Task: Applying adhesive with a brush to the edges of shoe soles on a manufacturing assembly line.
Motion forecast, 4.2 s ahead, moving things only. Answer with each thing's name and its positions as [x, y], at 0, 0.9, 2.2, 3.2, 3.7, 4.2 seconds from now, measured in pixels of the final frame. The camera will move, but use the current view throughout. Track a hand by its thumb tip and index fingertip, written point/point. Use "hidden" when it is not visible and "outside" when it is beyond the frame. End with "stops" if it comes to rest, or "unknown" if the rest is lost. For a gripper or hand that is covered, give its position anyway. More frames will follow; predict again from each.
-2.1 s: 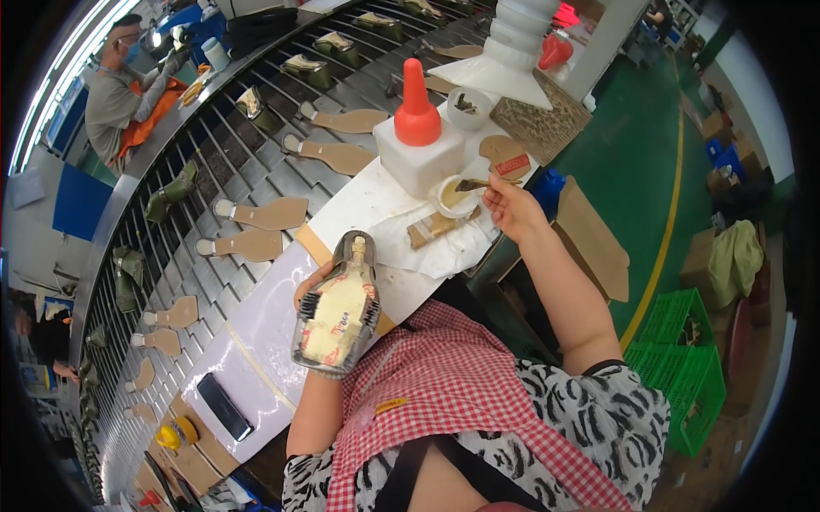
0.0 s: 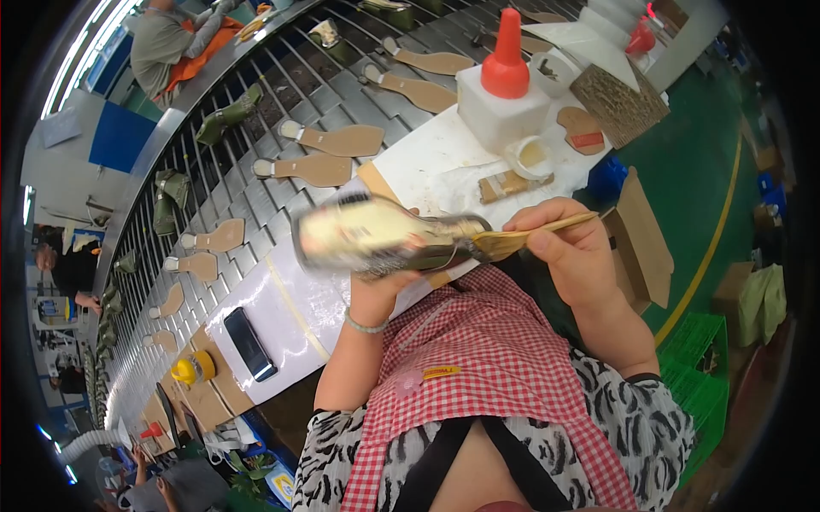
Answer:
wooden-handled glue brush: [528, 233] [480, 300] [432, 264] [479, 235] [446, 277] [436, 264]
green shoe on a last: [391, 238] [428, 278] [440, 327] [434, 343] [440, 350] [437, 355]
left hand: [398, 261]/[401, 214] [428, 336]/[442, 280] [455, 357]/[448, 236] [426, 394]/[414, 255] [423, 404]/[403, 267] [423, 406]/[399, 271]
right hand: [530, 241]/[519, 224] [469, 306]/[467, 294] [445, 315]/[434, 291] [487, 266]/[478, 248] [446, 314]/[439, 291] [449, 307]/[448, 284]

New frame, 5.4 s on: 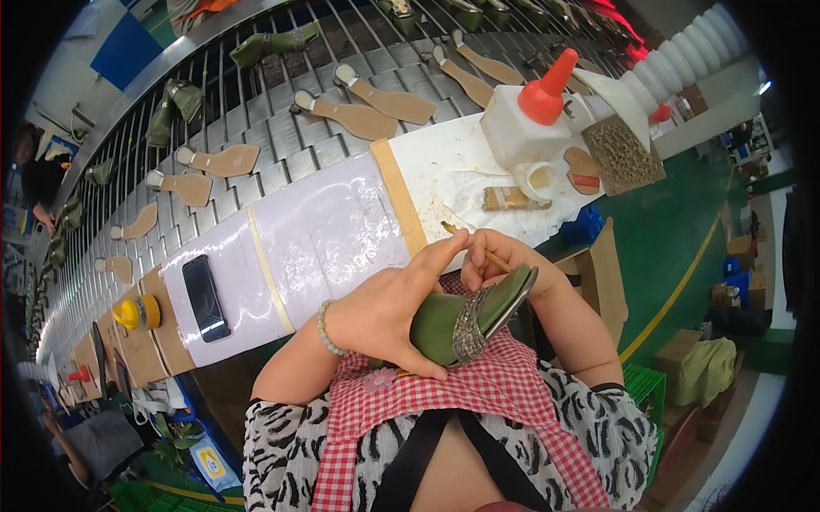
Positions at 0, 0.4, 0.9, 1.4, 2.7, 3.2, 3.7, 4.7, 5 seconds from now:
wooden-handled glue brush: [482, 251] [481, 230] [486, 204] [479, 214] [500, 225] [553, 232] [494, 235] [480, 233] [520, 249]
green shoe on a last: [466, 320] [455, 315] [417, 263] [398, 247] [319, 229] [292, 252] stops
left hand: [440, 374]/[459, 231] [435, 367]/[450, 222] [413, 290]/[404, 179] [402, 244]/[349, 164] [297, 232]/[292, 231] [388, 252]/[396, 217] [426, 212]/[425, 208] [409, 229]/[404, 226] [403, 269]/[404, 248]
right hand: [492, 289]/[480, 262] [494, 279]/[486, 253] [466, 230]/[471, 216] [437, 234]/[451, 225] [447, 254]/[472, 241] [506, 243]/[523, 245] [470, 258]/[472, 254] [462, 254]/[460, 249] [481, 260]/[482, 254]

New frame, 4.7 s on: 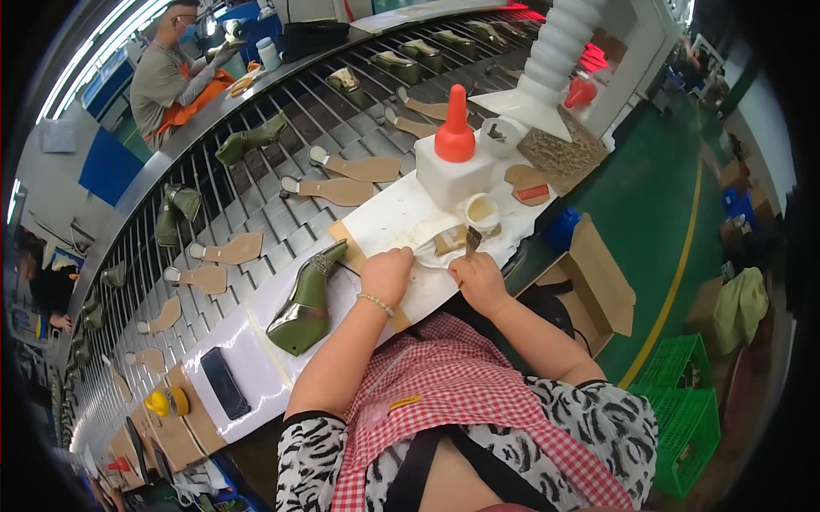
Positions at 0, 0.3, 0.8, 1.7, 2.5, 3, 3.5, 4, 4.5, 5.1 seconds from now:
wooden-handled glue brush: [470, 250] [506, 248] [397, 256] [391, 267] [390, 285] [396, 271] [360, 263] [362, 274] [348, 288] [345, 292]
green shoe on a last: [305, 302] [305, 302] [307, 289] [296, 311] [296, 311] [296, 311] [294, 319] [293, 320] [289, 323] [287, 323]
left hand: [408, 265]/[403, 264] [410, 294]/[406, 275] [339, 302]/[292, 274] [370, 302]/[368, 290] [367, 298]/[366, 293] [360, 304]/[359, 297] [331, 300]/[329, 291] [329, 307]/[287, 282] [330, 307]/[283, 278] [325, 312]/[280, 282]
right hand: [460, 273]/[457, 269] [476, 270]/[475, 263] [385, 291]/[383, 280] [374, 297]/[375, 288] [394, 282]/[390, 281] [396, 278]/[389, 271] [357, 283]/[352, 272] [362, 292]/[353, 281] [351, 290]/[349, 283] [346, 287]/[345, 286]

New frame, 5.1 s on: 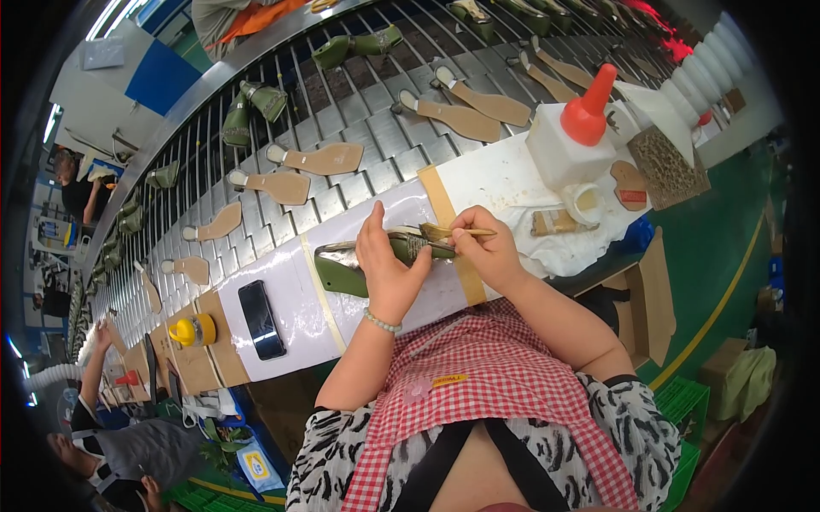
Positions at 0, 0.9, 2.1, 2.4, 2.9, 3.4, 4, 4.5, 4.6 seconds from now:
wooden-handled glue brush: [456, 233] [510, 233] [690, 232] [694, 252] [637, 211] [529, 216] [461, 272] [437, 268] [445, 268]
green shoe on a last: [379, 257] [376, 261] [404, 19] [416, 33] stops
white cloth: hidden hidden hidden hidden hidden [216, 386] [224, 380] [202, 389] [195, 390]
left hand: [422, 250]/[377, 205] [371, 285]/[369, 230] [417, 24]/[392, 27] [374, 24]/[377, 37] [249, 300]/[259, 301] [217, 402]/[224, 398] [224, 391]/[226, 391] [176, 396]/[177, 397] [166, 399]/[167, 399]
right hand: [459, 228]/[457, 227] [511, 234]/[509, 229] [694, 240]/[691, 233] [698, 279]/[703, 257] [666, 236]/[655, 216] [542, 233]/[529, 200] [465, 283]/[454, 253] [448, 284]/[437, 252] [454, 284]/[443, 252]

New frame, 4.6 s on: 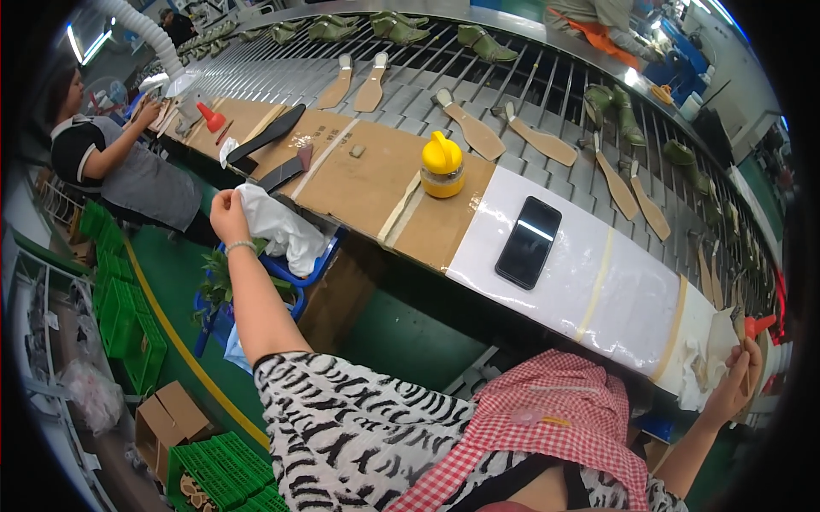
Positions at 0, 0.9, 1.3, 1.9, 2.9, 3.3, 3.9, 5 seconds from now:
wooden-handled glue brush: [743, 346] [731, 353] [728, 342] [721, 339] [728, 346] [723, 336] [720, 337] [722, 383]
white cloth: [274, 223] [675, 230] stops
small yellow-lidded bottle: [442, 166] [456, 156] [394, 150] [315, 156] [371, 127] stops
black smartphone: [528, 242] [528, 242] [528, 242] [528, 242] [528, 242] [528, 242] [406, 189] [357, 170]
left hand: [231, 192]/[232, 194] [501, 183]/[462, 138] [416, 160]/[351, 138] [334, 158]/[290, 156] [569, 263]/[566, 219] [544, 228]/[534, 225] [479, 194]/[469, 164] [682, 165]/[689, 150]
right hand: [745, 356]/[747, 338] [732, 364]/[735, 350] [730, 353]/[731, 339] [724, 346]/[725, 335] [729, 356]/[731, 344] [726, 346]/[727, 335] [721, 347]/[721, 335] [726, 385]/[720, 386]

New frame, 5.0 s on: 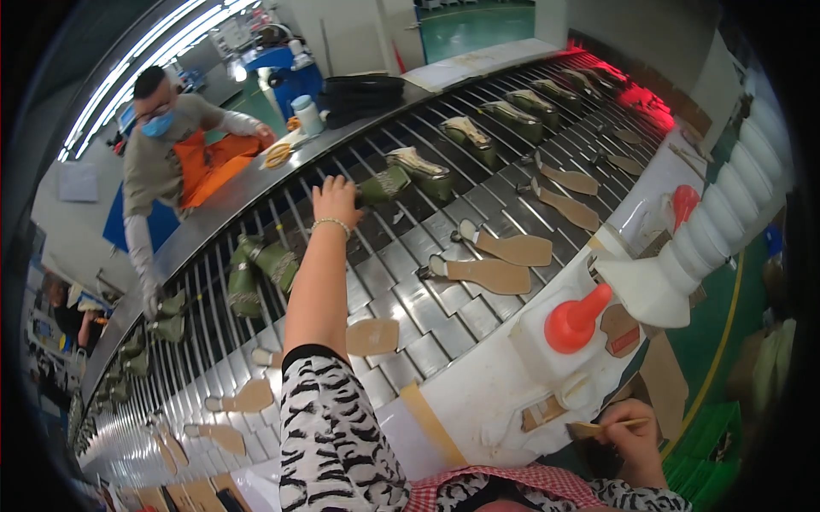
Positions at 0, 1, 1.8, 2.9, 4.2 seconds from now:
wooden-handled glue brush: [605, 426] [619, 381] [579, 380] [604, 373] outside
green shoe on a last: [366, 192] [298, 401] [377, 468] outside outside
left hand: [361, 211]/[352, 184] [255, 422]/[267, 370] [418, 469]/[386, 447] [455, 509]/[421, 496] [453, 510]/[422, 498]
right hand: [611, 428]/[607, 426] [619, 385]/[623, 376] [582, 384]/[585, 374] [614, 372]/[608, 371] outside

